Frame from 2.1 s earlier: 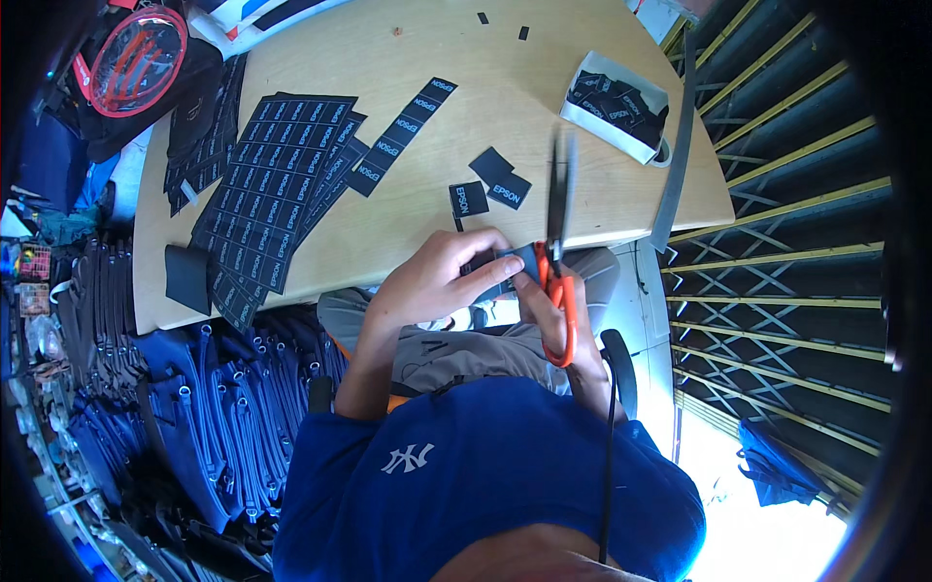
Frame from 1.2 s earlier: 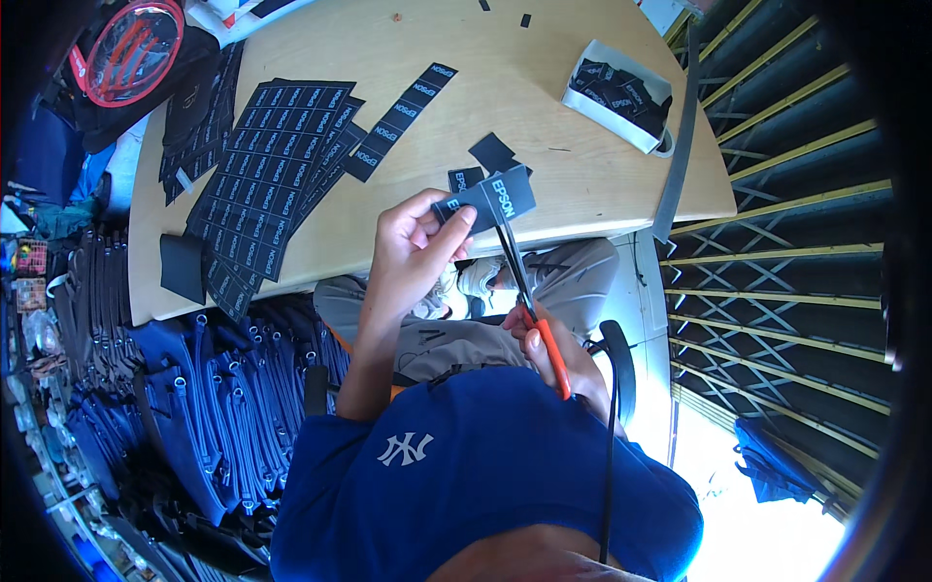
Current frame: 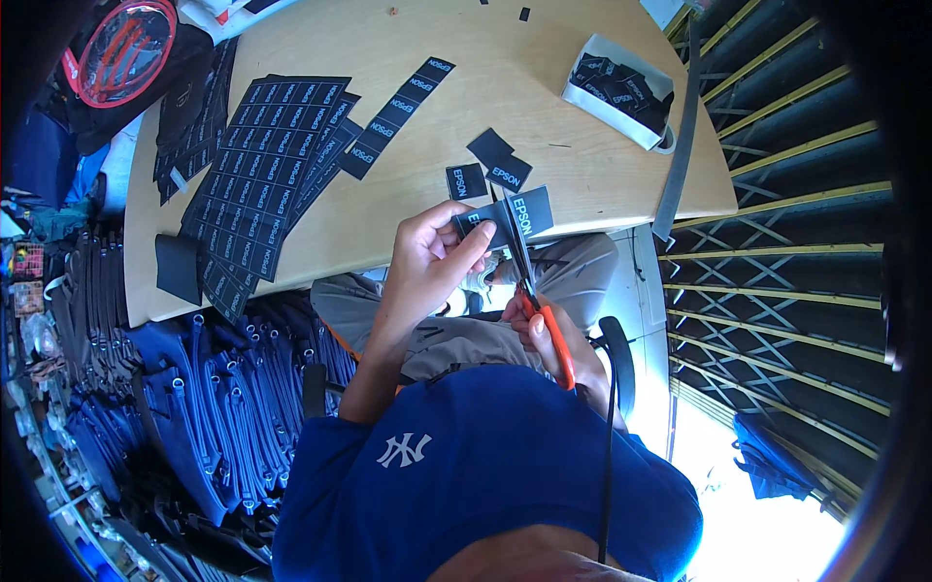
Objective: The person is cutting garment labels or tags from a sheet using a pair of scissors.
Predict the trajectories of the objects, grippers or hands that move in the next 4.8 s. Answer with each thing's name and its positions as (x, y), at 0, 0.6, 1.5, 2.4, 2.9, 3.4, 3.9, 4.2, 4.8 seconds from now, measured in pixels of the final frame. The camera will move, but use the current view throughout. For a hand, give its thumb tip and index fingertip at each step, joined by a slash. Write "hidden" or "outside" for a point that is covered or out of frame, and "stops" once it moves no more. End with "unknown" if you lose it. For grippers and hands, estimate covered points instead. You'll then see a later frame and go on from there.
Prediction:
orange-handled scissors: (530, 292) (531, 288) (567, 259) (579, 274) (602, 286) (610, 293) (542, 291) (525, 292) (472, 278)
black EPSON label: (466, 180) (466, 180) (467, 183) (506, 172) (606, 47) hidden hidden hidden hidden
black EPSON label: (489, 147) (489, 147) (489, 147) (510, 172) (612, 48) hidden hidden hidden hidden
black EPSON label: (510, 173) (510, 173) (510, 173) (528, 176) (629, 52) hidden hidden hidden hidden
black EPSON label: hidden hidden (504, 191) (504, 191) (615, 49) hidden hidden hidden hidden
long black label strip: (396, 116) (396, 116) (396, 116) (396, 116) (396, 116) (396, 116) (396, 111) (398, 117) (342, 226)
left hand: (492, 229)/(489, 229) (495, 227)/(493, 223) (461, 180)/(454, 169) (500, 177)/(499, 161) (593, 58)/(589, 50) (548, 60)/(518, 19) (382, 159)/(357, 143) (381, 162)/(368, 154) (390, 278)/(366, 240)
right hand: (534, 322)/(510, 319) (531, 307)/(514, 322) (571, 279)/(542, 300) (588, 289)/(557, 310) (605, 298)/(573, 316) (616, 309)/(577, 318) (512, 323)/(525, 305) (502, 321)/(515, 303) (452, 322)/(467, 294)

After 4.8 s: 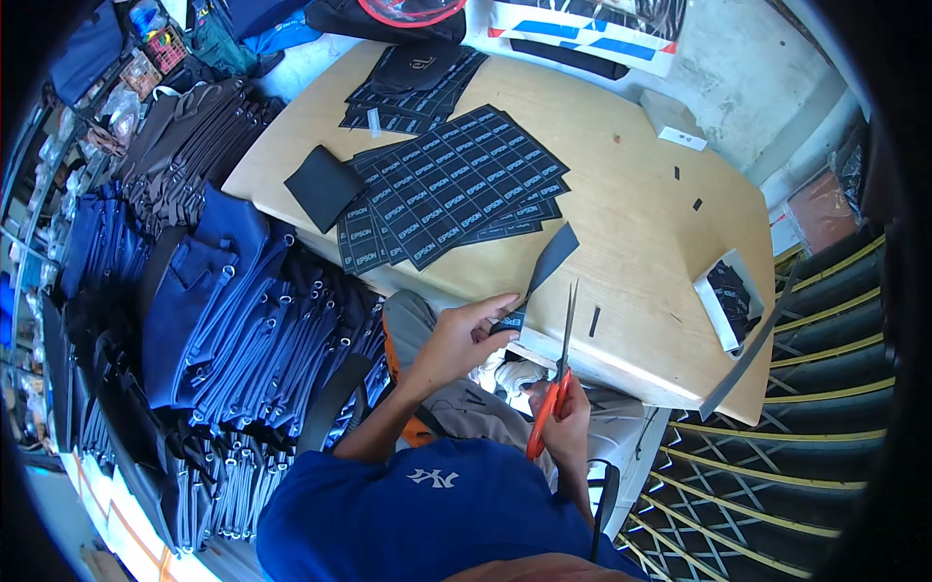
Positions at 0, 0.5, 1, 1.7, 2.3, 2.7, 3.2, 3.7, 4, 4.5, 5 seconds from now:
orange-handled scissors: (561, 374) (562, 349) (563, 345) (549, 370) (524, 423) (525, 407) (530, 400) stops
long black label strip: (539, 276) (538, 297) (539, 300) (540, 297) (556, 308) (551, 305) (552, 320) stops
left hand: (513, 335)/(514, 295) (510, 363)/(515, 343) (509, 355)/(516, 333) (496, 333)/(497, 325) (501, 335)/(503, 329) (498, 336)/(500, 334) (501, 341)/(500, 344) stops
right hand: (525, 398)/(546, 383) (523, 371)/(539, 357) (521, 362)/(540, 352) (514, 397)/(534, 376) (517, 453)/(505, 439) (529, 435)/(505, 424) (542, 430)/(509, 423) (542, 428)/(509, 424) (539, 427)/(509, 425) (531, 408)/(510, 431) (525, 409)/(521, 439)

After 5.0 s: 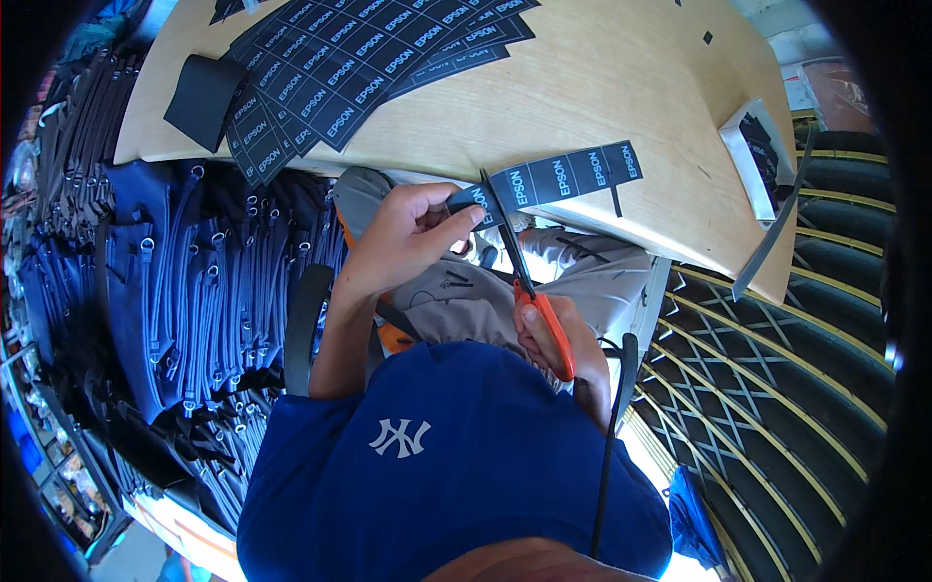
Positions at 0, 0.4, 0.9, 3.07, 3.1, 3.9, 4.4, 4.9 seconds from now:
orange-handled scissors: (526, 285) (533, 278) (549, 298) (567, 291) (567, 291) (561, 284) stops
long black label strip: (548, 182) (576, 169) (576, 169) (568, 181) stops
black EPSON label: hidden (456, 182) (754, 149) hidden hidden hidden hidden hidden
left hand: (480, 218)/(480, 221) (458, 188)/(459, 197) (747, 148)/(743, 133) (514, 219)/(499, 234) stops
right hand: (529, 307)/(528, 336) (531, 306)/(528, 325) (564, 364)/(533, 331) (593, 326)/(549, 331) (592, 325)/(549, 332) (586, 320)/(548, 329) (593, 320)/(549, 328) (593, 323)/(550, 329)

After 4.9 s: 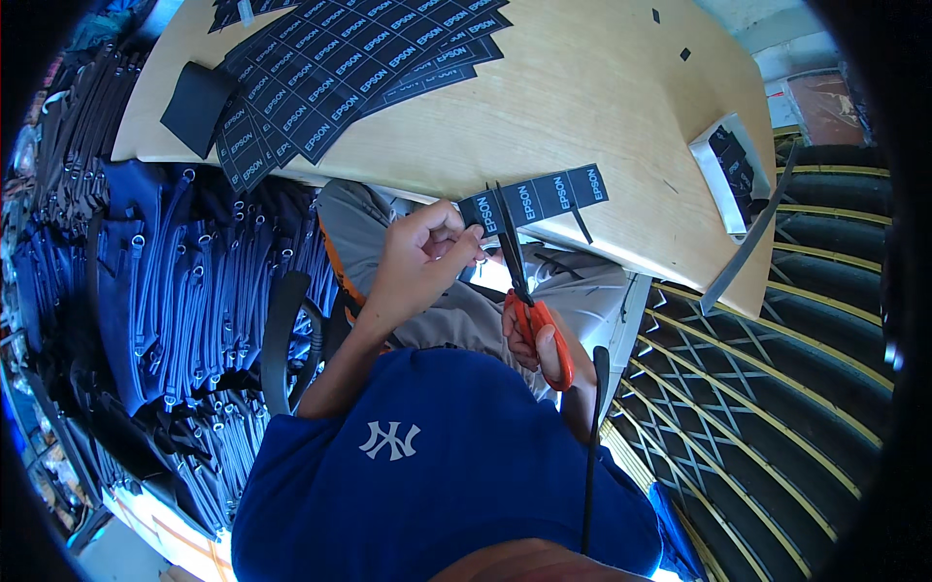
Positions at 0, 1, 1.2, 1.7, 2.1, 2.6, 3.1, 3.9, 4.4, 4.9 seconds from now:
orange-handled scissors: (523, 294) (521, 294) (521, 296) (530, 288) (575, 333) (602, 345) (566, 320) (610, 288) (652, 287) (551, 351)
long black label strip: (533, 201) (530, 196) (530, 194) (556, 187) (556, 187) (556, 187) (527, 176) (534, 246) (552, 256) (571, 201)
black EPSON label: hidden hidden hidden (475, 187) (745, 173) hidden hidden hidden hidden hidden
left hand: (476, 233)/(463, 248) (476, 232)/(462, 246) (476, 230)/(461, 244) (470, 205)/(450, 218) (724, 171)/(708, 157) (589, 140)/(561, 123) (494, 207)/(494, 221) (503, 260)/(487, 234) (530, 268)/(524, 259) (560, 213)/(553, 209)
right hand: (549, 332)/(513, 339) (526, 309)/(518, 343) (521, 309)/(521, 344) (545, 316)/(524, 335) (587, 382)/(547, 373) (612, 399)/(555, 350) (568, 365)/(541, 338) (562, 294)/(567, 286) (591, 273)/(608, 278) (527, 384)/(535, 355)

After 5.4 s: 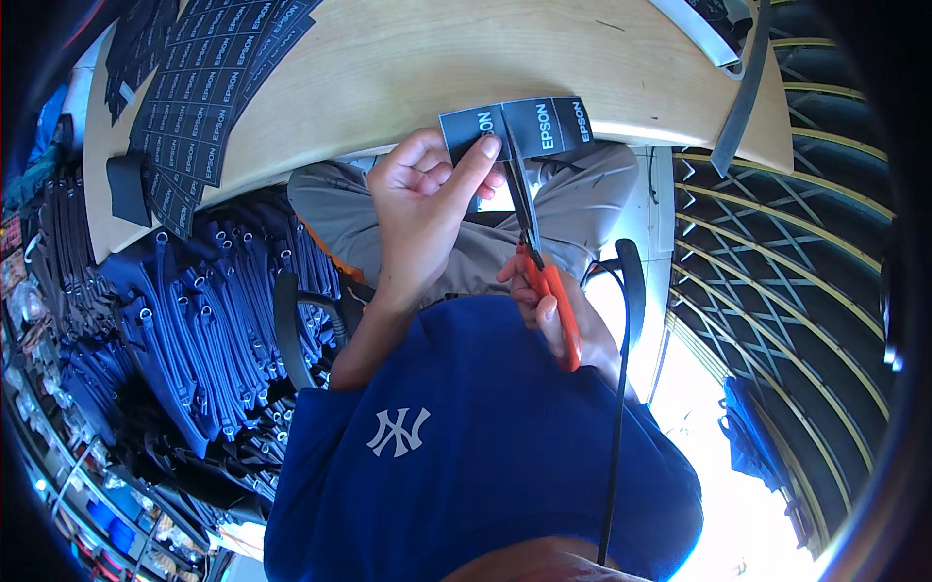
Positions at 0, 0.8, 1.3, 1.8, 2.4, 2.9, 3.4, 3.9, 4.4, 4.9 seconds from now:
orange-handled scissors: (534, 253) (535, 241) (535, 237) (537, 208) (575, 174) (550, 221) (551, 231) (551, 221) stops
long black label strip: (515, 129) (522, 131) (524, 125) (515, 83) (533, 58) (503, 56) (513, 91) (530, 114) (530, 117) (519, 109)
left hand: (490, 146)/(483, 147) (495, 145)/(491, 145) (499, 141)/(489, 147) (494, 100)/(481, 111) (479, 23)/outside (495, 80)/(488, 76) (502, 114)/(489, 131) (520, 133)/(510, 139) (524, 134)/(514, 142) (524, 129)/(517, 131)
right hand: (538, 303)/(510, 289) (546, 282)/(506, 275) (531, 256)/(513, 285) (526, 229)/(537, 271) (575, 199)/(559, 242) (564, 276)/(549, 273) (569, 291)/(538, 277) (564, 272)/(536, 268) (554, 261)/(537, 271) (538, 240)/(543, 274)

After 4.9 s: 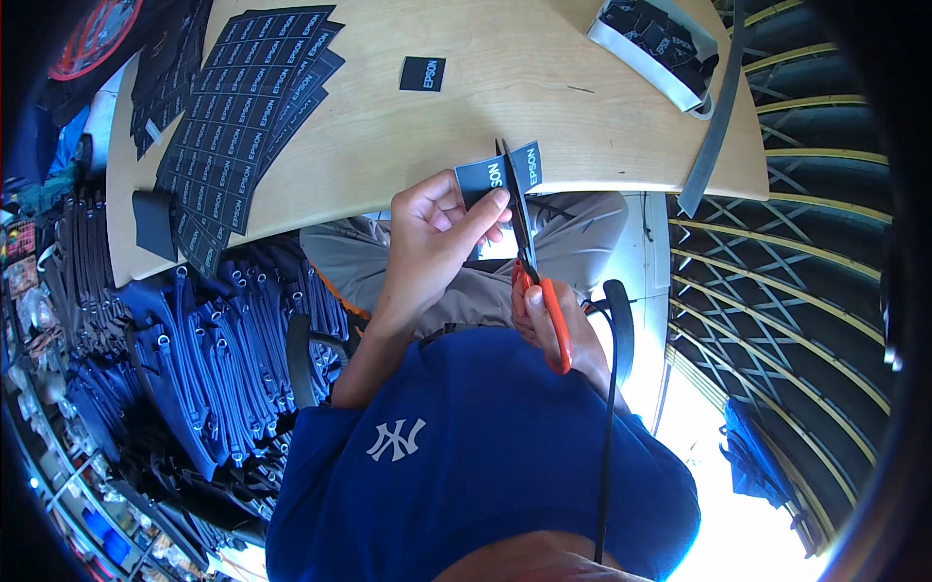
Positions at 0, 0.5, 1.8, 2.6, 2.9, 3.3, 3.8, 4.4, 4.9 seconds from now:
orange-handled scissors: (530, 269) (521, 221) (584, 238) (601, 255) (598, 248) (545, 244) (521, 246) (511, 252) (525, 248)
long black label strip: (498, 178) (470, 128) (424, 97) (662, 34) hidden hidden hidden hidden hidden
black EPSON label: (422, 74) (422, 74) (420, 67) (672, 36) hidden hidden hidden hidden hidden
black EPSON label: hidden (508, 124) (423, 97) (660, 34) hidden hidden hidden hidden hidden
small black label sheet: (154, 224) (154, 224) (154, 224) (154, 224) (154, 224) (154, 224) (147, 200) (300, 126) (320, 94)
left hand: (502, 195)/(497, 196) (490, 143)/(487, 143) (440, 103)/(431, 88) (645, 45)/(648, 28) (558, 38)/outside (213, 187)/(183, 184) (128, 211)/(126, 205) (240, 112)/(248, 98) (266, 126)/(265, 107)
right hand: (520, 289)/(528, 318) (518, 237)/(525, 282) (588, 251)/(571, 290) (595, 269)/(575, 301) (598, 264)/(577, 295) (554, 302)/(546, 283) (513, 297)/(525, 279) (514, 309)/(520, 292) (545, 310)/(523, 288)

